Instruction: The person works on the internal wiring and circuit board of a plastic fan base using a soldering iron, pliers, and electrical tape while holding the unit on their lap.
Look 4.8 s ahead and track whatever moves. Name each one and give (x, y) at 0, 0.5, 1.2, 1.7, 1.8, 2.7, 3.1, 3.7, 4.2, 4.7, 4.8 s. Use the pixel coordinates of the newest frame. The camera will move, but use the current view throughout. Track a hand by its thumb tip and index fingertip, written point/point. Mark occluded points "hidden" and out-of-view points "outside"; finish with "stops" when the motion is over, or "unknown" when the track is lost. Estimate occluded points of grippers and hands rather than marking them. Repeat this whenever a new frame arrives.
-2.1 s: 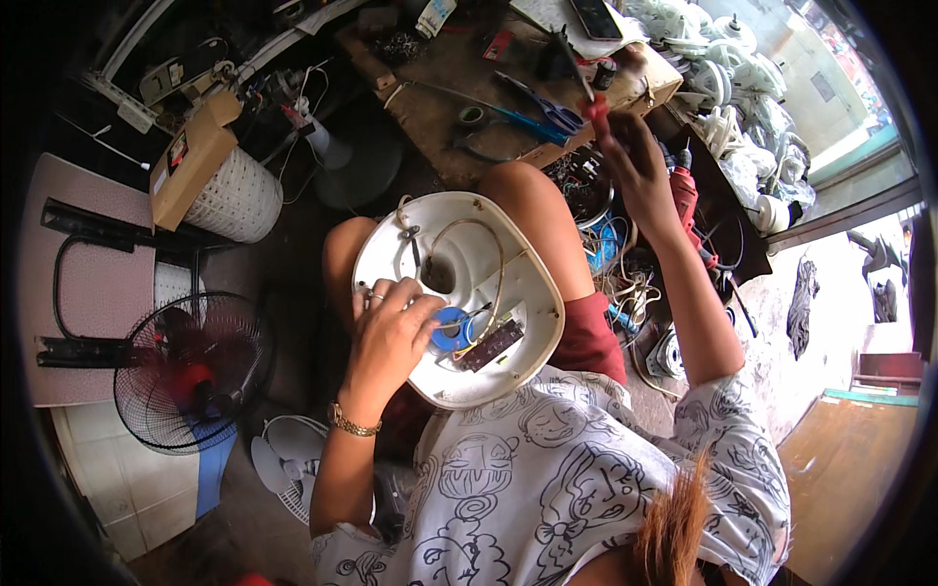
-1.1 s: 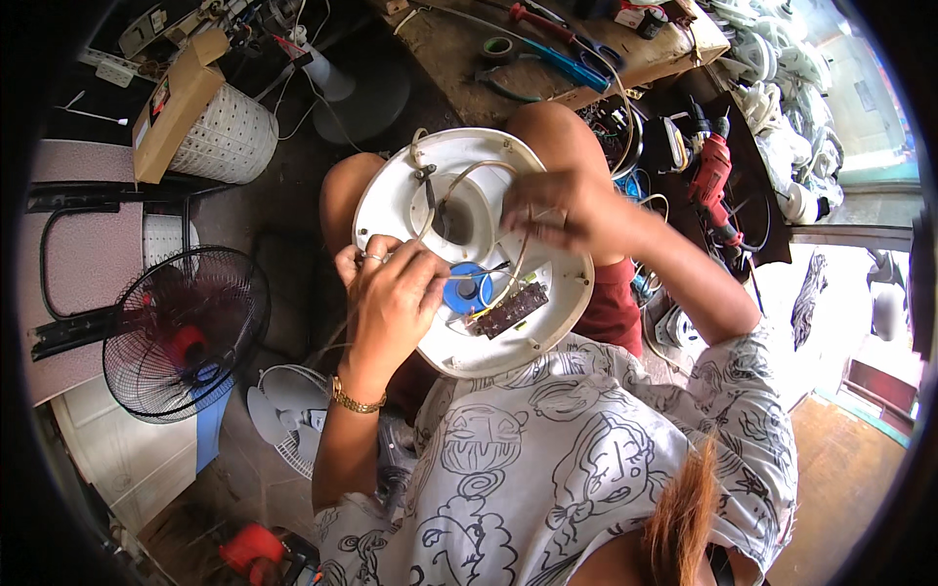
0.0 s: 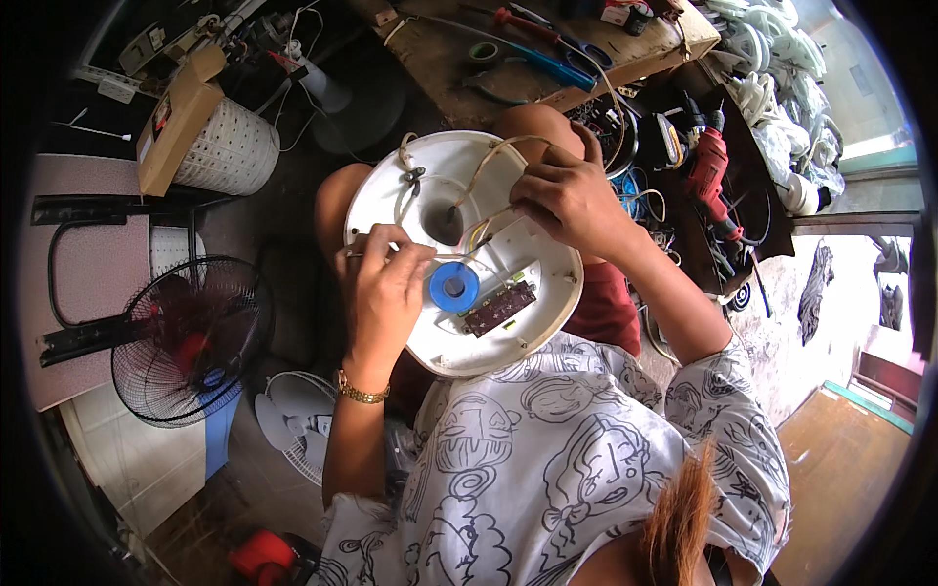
left hand: (428, 264)/(425, 257) (459, 228)/(464, 219) (435, 277)/(447, 266) (499, 277)/(485, 255) (495, 287)/(479, 264) (443, 268)/(447, 243) (457, 260)/(462, 255) (465, 258)/(451, 255) (454, 249)/(446, 246) (407, 211)/(406, 205) (426, 216)/(428, 220)
right hand: (523, 207)/(521, 198) (536, 230)/(518, 206) (524, 250)/(513, 221) (522, 253)/(518, 227) (522, 252)/(518, 226) (484, 249)/(478, 237) (479, 247)/(478, 236) (483, 265)/(470, 250) (478, 242)/(474, 220) stops

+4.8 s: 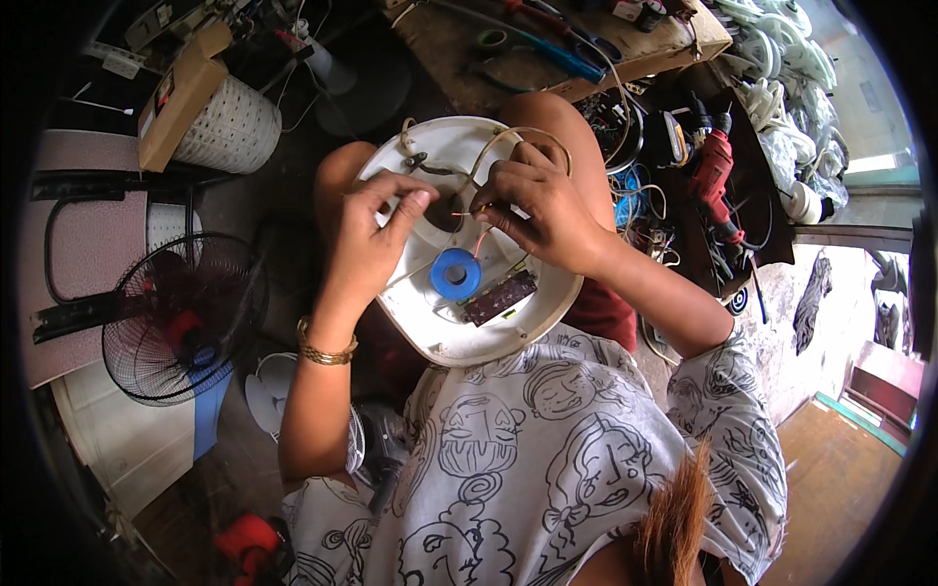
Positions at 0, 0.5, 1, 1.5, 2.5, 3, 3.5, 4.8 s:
left hand: (429, 194)/(431, 200) (447, 229)/(449, 219) (448, 214)/(449, 229) (510, 288)/(501, 265) (482, 277)/(491, 263) (479, 265)/(482, 260) (482, 260)/(481, 248) (487, 277)/(497, 279)
right hand: (480, 224)/(484, 205) (476, 213)/(481, 201) (478, 218)/(483, 196) (510, 232)/(508, 221) (531, 277)/(511, 261) (519, 263)/(506, 247) (519, 258)/(512, 240) unknown

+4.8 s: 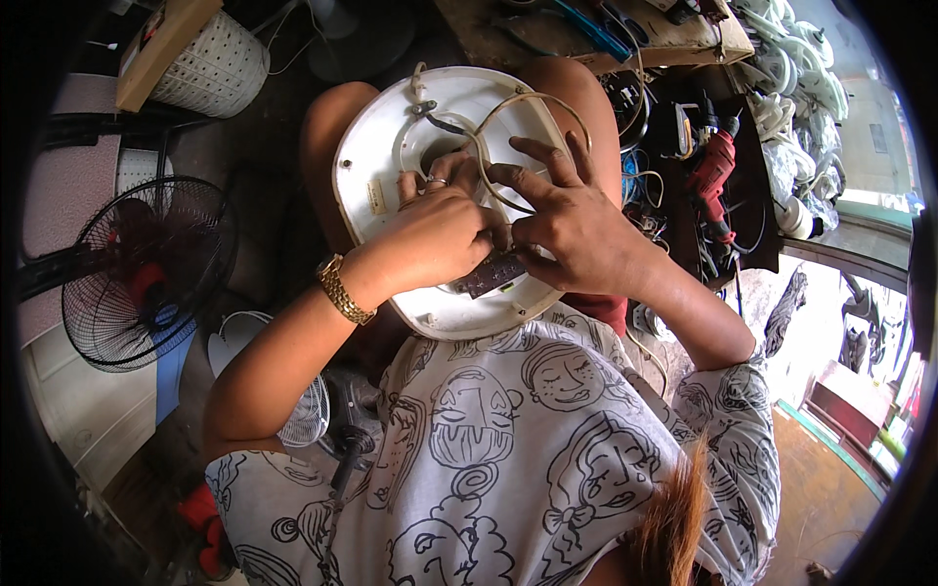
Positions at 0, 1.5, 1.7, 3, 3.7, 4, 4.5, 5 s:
left hand: (484, 244)/(493, 247) (482, 221)/(470, 213) (482, 215)/(470, 210) (492, 221)/(487, 207) (485, 251)/(481, 238) (472, 256)/(478, 239) (494, 235)/(488, 218) (502, 236)/(494, 219)

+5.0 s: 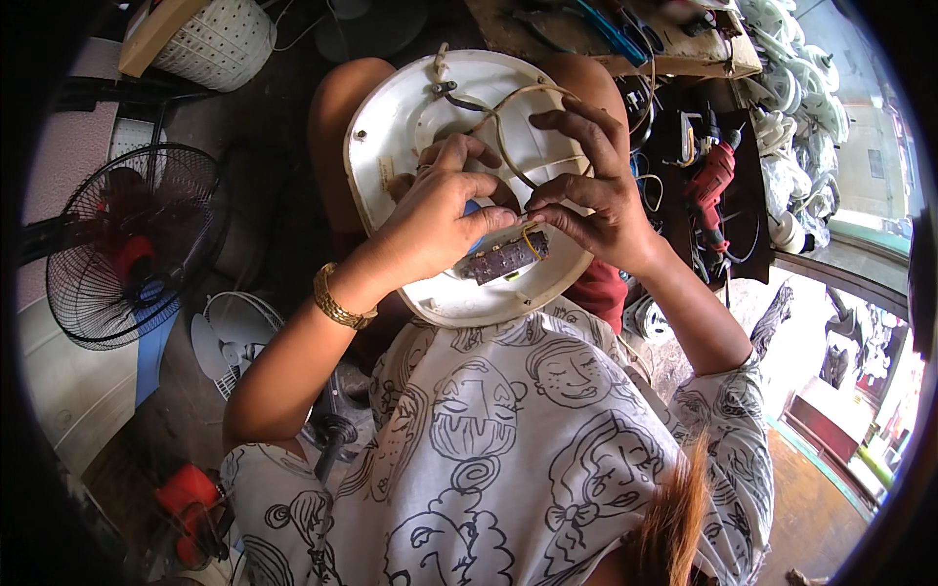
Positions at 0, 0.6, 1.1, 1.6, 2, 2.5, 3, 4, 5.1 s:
left hand: (510, 226)/(503, 208) (487, 243)/(499, 229) (488, 242)/(503, 230) (488, 243)/(502, 232) (489, 246)/(503, 229) (501, 241)/(500, 233) (500, 235)/(500, 216) (497, 213)/(490, 198) (503, 217)/(514, 201)
right hand: (532, 224)/(535, 198) (537, 239)/(538, 222) (527, 235)/(528, 225) (528, 234)/(528, 225) (528, 234)/(530, 221) (526, 227)/(531, 220) (540, 221)/(542, 208) (527, 212)/(531, 191) (540, 221)/(543, 207)

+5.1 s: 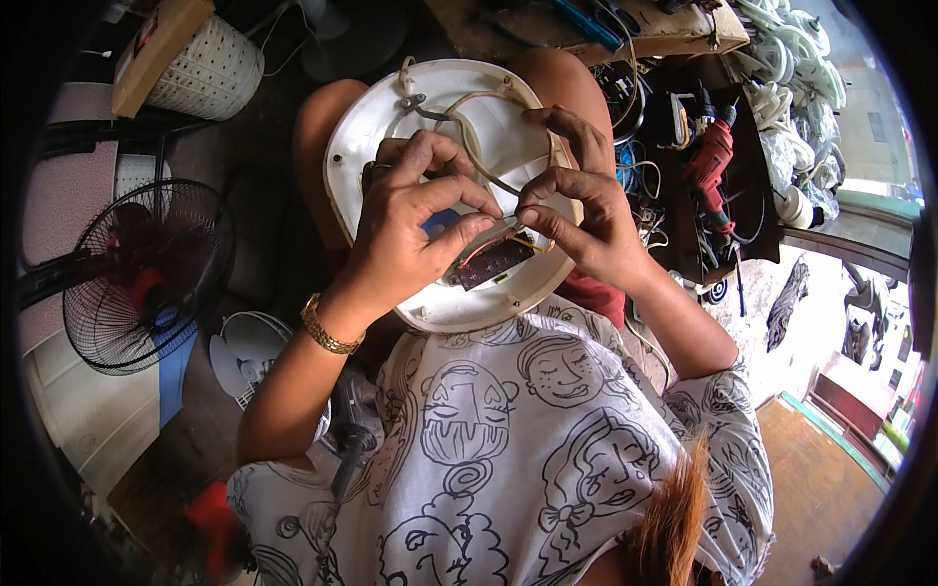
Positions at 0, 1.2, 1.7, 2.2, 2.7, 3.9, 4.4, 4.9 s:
left hand: (480, 221)/(487, 205) (524, 315)/(556, 266) (460, 240)/(474, 229) (473, 244)/(475, 239) (475, 238)/(480, 231) (485, 248)/(478, 237) (482, 259)/(474, 240) (487, 266)/(485, 249)
right hand: (518, 222)/(520, 207) (526, 239)/(527, 228) (520, 241)/(517, 232) (521, 242)/(517, 236) (519, 248)/(514, 237) (513, 242)/(515, 230) (511, 236)/(509, 225) (497, 235)/(508, 226)

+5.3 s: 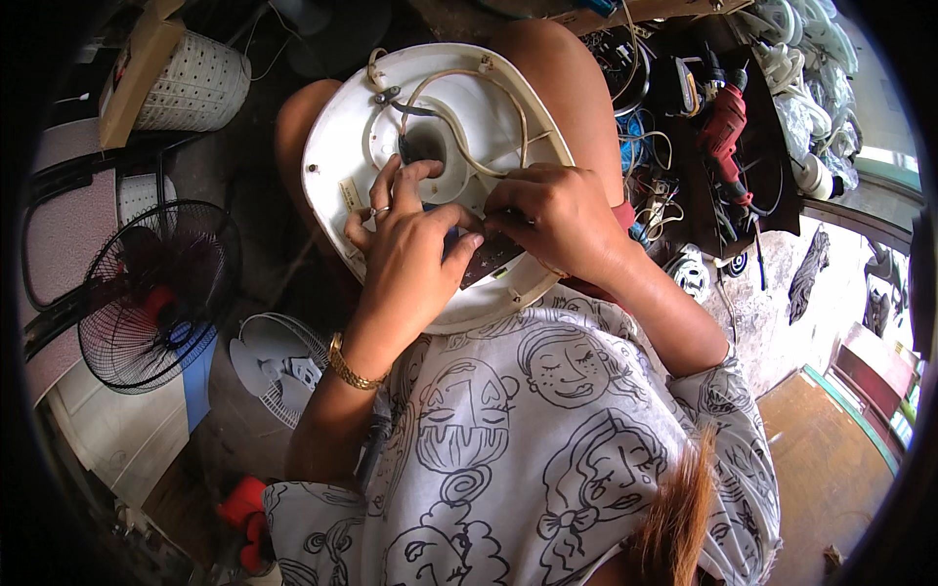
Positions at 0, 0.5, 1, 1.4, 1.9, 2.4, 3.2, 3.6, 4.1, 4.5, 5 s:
blue tape roll: (451, 240) (451, 240) hidden hidden hidden hidden hidden hidden (459, 240) (437, 236) (434, 231)
left hand: (469, 241)/(462, 229) (479, 237)/(469, 226) (468, 230)/(468, 218) (471, 231)/(470, 213) (473, 233)/(470, 213) (474, 232)/(470, 219) (477, 234)/(470, 214) (474, 236)/(468, 221) (477, 248)/(469, 243) (445, 241)/(450, 211) (412, 226)/(409, 194)
right hand: (496, 225)/(498, 211) (500, 228)/(495, 211) (508, 241)/(503, 227) (500, 239)/(501, 228) (534, 248)/(508, 234) (532, 252)/(497, 232) (513, 239)/(501, 224) (512, 233)/(492, 215) (622, 149)/(613, 128) outside outside

